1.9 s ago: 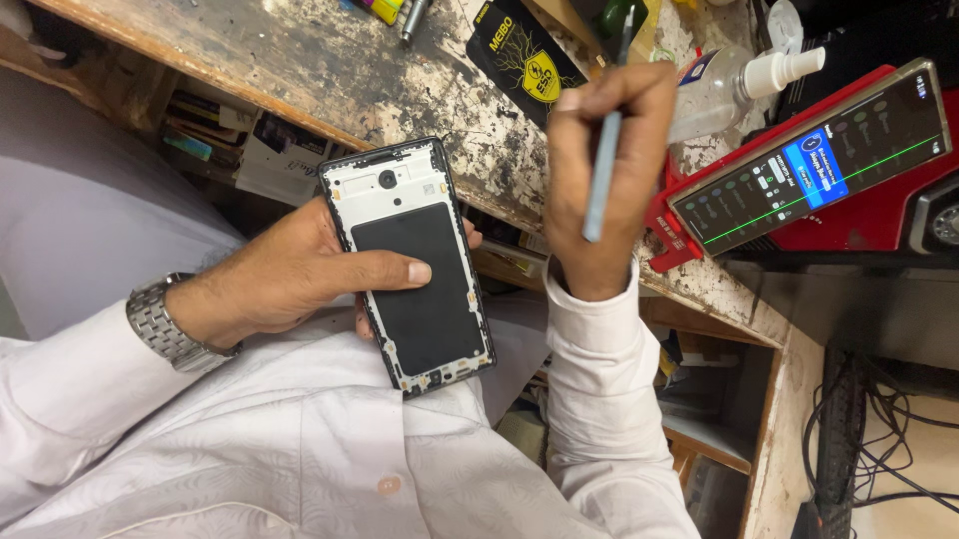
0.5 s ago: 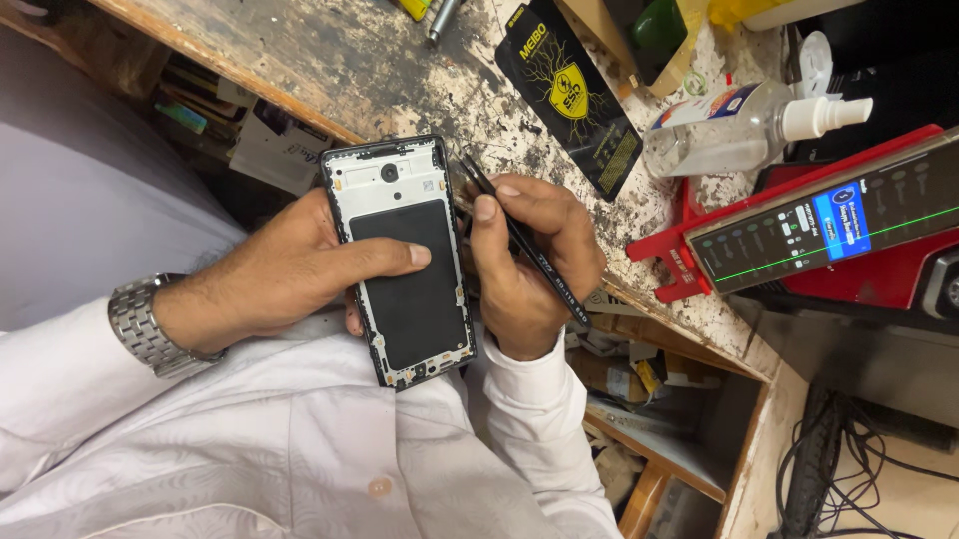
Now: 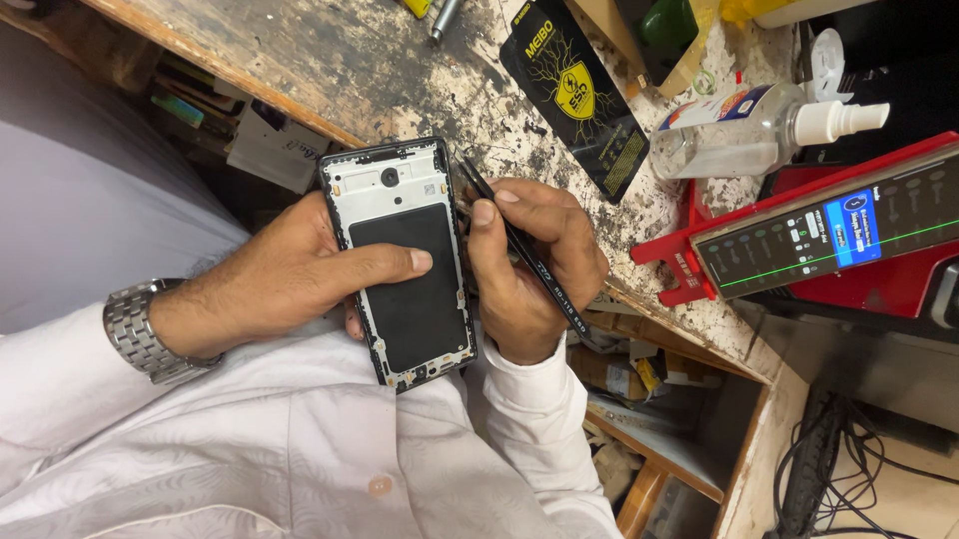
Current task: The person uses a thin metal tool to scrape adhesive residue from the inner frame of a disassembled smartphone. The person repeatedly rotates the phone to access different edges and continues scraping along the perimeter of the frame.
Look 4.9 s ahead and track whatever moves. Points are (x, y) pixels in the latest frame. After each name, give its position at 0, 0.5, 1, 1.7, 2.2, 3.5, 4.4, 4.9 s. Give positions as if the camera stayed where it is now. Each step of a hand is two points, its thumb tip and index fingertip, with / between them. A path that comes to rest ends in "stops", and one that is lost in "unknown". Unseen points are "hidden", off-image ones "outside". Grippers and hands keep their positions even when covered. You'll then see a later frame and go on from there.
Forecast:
disassembled smartphone frame: (399, 264) (399, 262) (396, 264) (400, 276) (417, 282) (402, 289) (438, 276) (434, 276)
black metal tweezers: (523, 247) (520, 248) (508, 248) (520, 211) (494, 223) (533, 221) (513, 273) (526, 255)
left hand: (418, 260)/(431, 250) (416, 264)/(429, 248) (413, 263)/(428, 248) (424, 285)/(438, 252) (419, 291)/(412, 295) (425, 304)/(436, 268) (448, 290)/(447, 264) (451, 296)/(461, 251)
right hand: (483, 203)/(507, 205) (481, 204)/(510, 211) (470, 206)/(496, 212) (488, 185)/(490, 171) (478, 205)/(487, 191) (486, 193)/(485, 187) (502, 217)/(522, 219) (511, 230)/(526, 227)

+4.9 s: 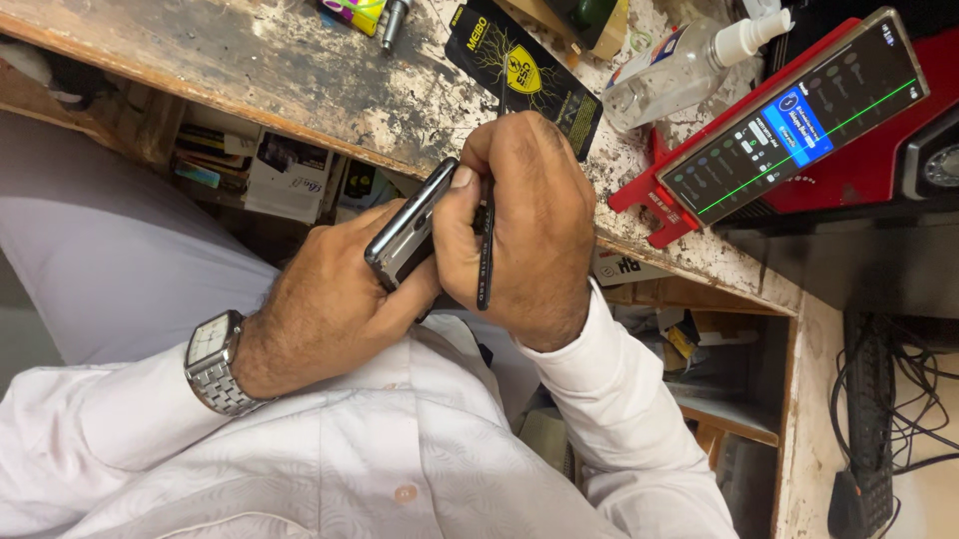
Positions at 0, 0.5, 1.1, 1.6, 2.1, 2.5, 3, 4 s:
disassembled smartphone frame: (417, 243) (412, 261) (418, 255) (411, 275) (391, 245) (394, 243) (393, 238) (389, 233)
black metal tweezers: (490, 202) (554, 191) (570, 207) (551, 188) (495, 207) (488, 195) (504, 188) (514, 125)
left hand: (439, 262)/(441, 222) (437, 279)/(449, 249) (425, 284)/(411, 276) (423, 271)/(449, 243) (404, 232)/(418, 223) (407, 230)/(418, 224) (407, 233)/(419, 216) (406, 231)/(427, 213)
right hand: (473, 184)/(483, 175) (510, 158)/(512, 160) (535, 169)/(524, 181) (540, 175)/(542, 139) (457, 179)/(465, 164) (446, 166)/(456, 150) (459, 165)/(463, 153) (468, 126)/(465, 121)

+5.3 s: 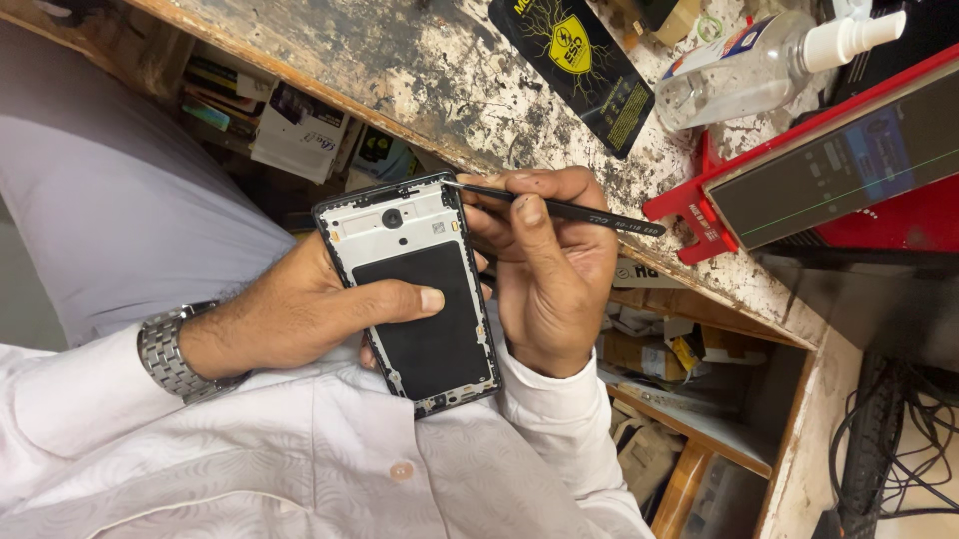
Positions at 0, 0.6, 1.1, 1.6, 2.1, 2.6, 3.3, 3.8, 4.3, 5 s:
disassembled smartphone frame: (406, 293) (408, 292) (416, 271) (416, 260) (406, 274) (410, 272) (411, 274) (404, 280) (412, 293) (422, 306)
black metal tweezers: (554, 208) (554, 202) (522, 212) (487, 199) (524, 193) (469, 205) (486, 202) (562, 215) (529, 205) (502, 188)
left hand: (429, 303)/(457, 263) (421, 296)/(447, 266) (439, 285)/(451, 261) (424, 279)/(415, 278) (428, 285)/(439, 266) (424, 288)/(418, 277) (425, 297)/(418, 285) (425, 287)/(453, 266) (425, 293)/(460, 256) (439, 308)/(455, 297)
right hand: (528, 200)/(526, 188) (547, 197)/(542, 181) (474, 182)/(485, 164) (474, 181)/(475, 164) (483, 156)/(495, 157) (448, 188)/(456, 164) (473, 201)/(471, 181) (538, 180)/(542, 191) (487, 166)/(481, 157) (488, 206)/(481, 178)

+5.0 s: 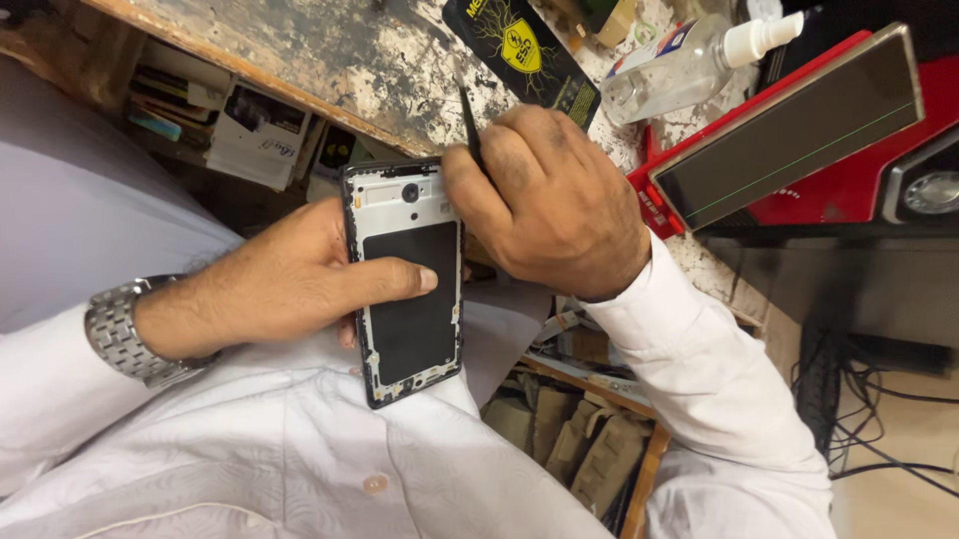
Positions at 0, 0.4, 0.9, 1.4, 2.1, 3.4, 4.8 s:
disassembled smartphone frame: (406, 280) (425, 283) (411, 254) (382, 223) (382, 213) (381, 213) (402, 265)
black metal tweezers: (478, 157) (517, 162) (606, 185) (512, 189) (475, 184) (556, 139) (471, 200)
left hand: (422, 283)/(436, 274) (438, 292)/(449, 285) (429, 241)/(466, 225) (402, 207)/(413, 198) (395, 196)/(409, 180) (398, 204)/(416, 193) (413, 274)/(417, 264)
right hand: (465, 177)/(458, 147) (509, 176)/(487, 154) (575, 142)/(572, 136) (465, 150)/(475, 127) (434, 148)/(458, 139) (511, 100)/(508, 96) (453, 195)/(473, 172)

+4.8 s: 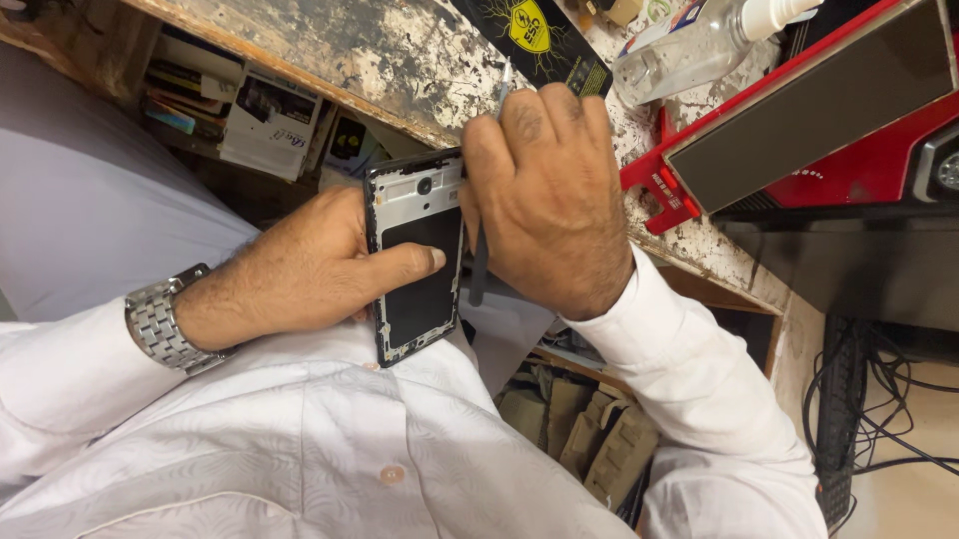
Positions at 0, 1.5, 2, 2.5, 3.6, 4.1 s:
disassembled smartphone frame: (418, 255) (393, 172) (393, 193) (391, 198) (397, 187) (397, 177)
black metal tweezers: (487, 187) hidden (478, 19) stops
left hand: (429, 264)/(434, 253) (415, 187)/(434, 154) (414, 207)/(436, 165) (413, 210)/(429, 182) (418, 221)/(418, 212) (420, 203)/(411, 196)
right hand: (469, 183)/(489, 157) (468, 58)/(455, 43) (430, 49)/(425, 85) (426, 62)/(419, 82) (449, 111)/(465, 90) (461, 115)/(476, 104)

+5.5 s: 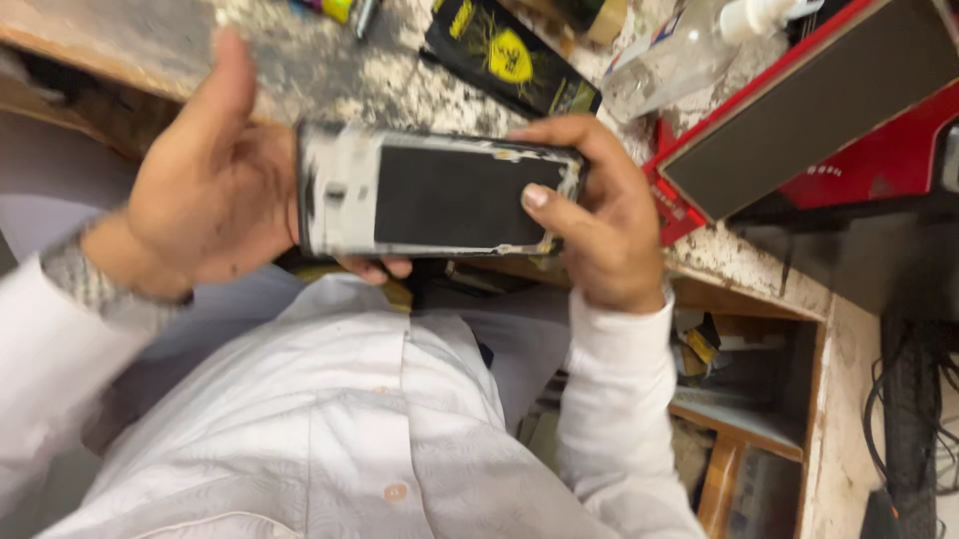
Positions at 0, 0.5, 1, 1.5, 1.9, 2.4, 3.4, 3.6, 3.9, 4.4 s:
disassembled smartphone frame: (437, 195) (424, 140) (450, 60) (431, 60) (437, 41) (435, 62) (435, 42) stops
left hand: outside/(442, 144) (384, 17)/(486, 128) outside/(509, 27) outside/(481, 74) outside/(479, 65) outside/(478, 69) outside/(464, 119) outside/(477, 105) outside/(467, 111) outside/(466, 118)
right hand: (523, 189)/(521, 135) (422, 259)/(443, 119) (464, 274)/(507, 107) (457, 219)/(523, 54) (443, 226)/(479, 74) (439, 148)/outside outside outside outside outside

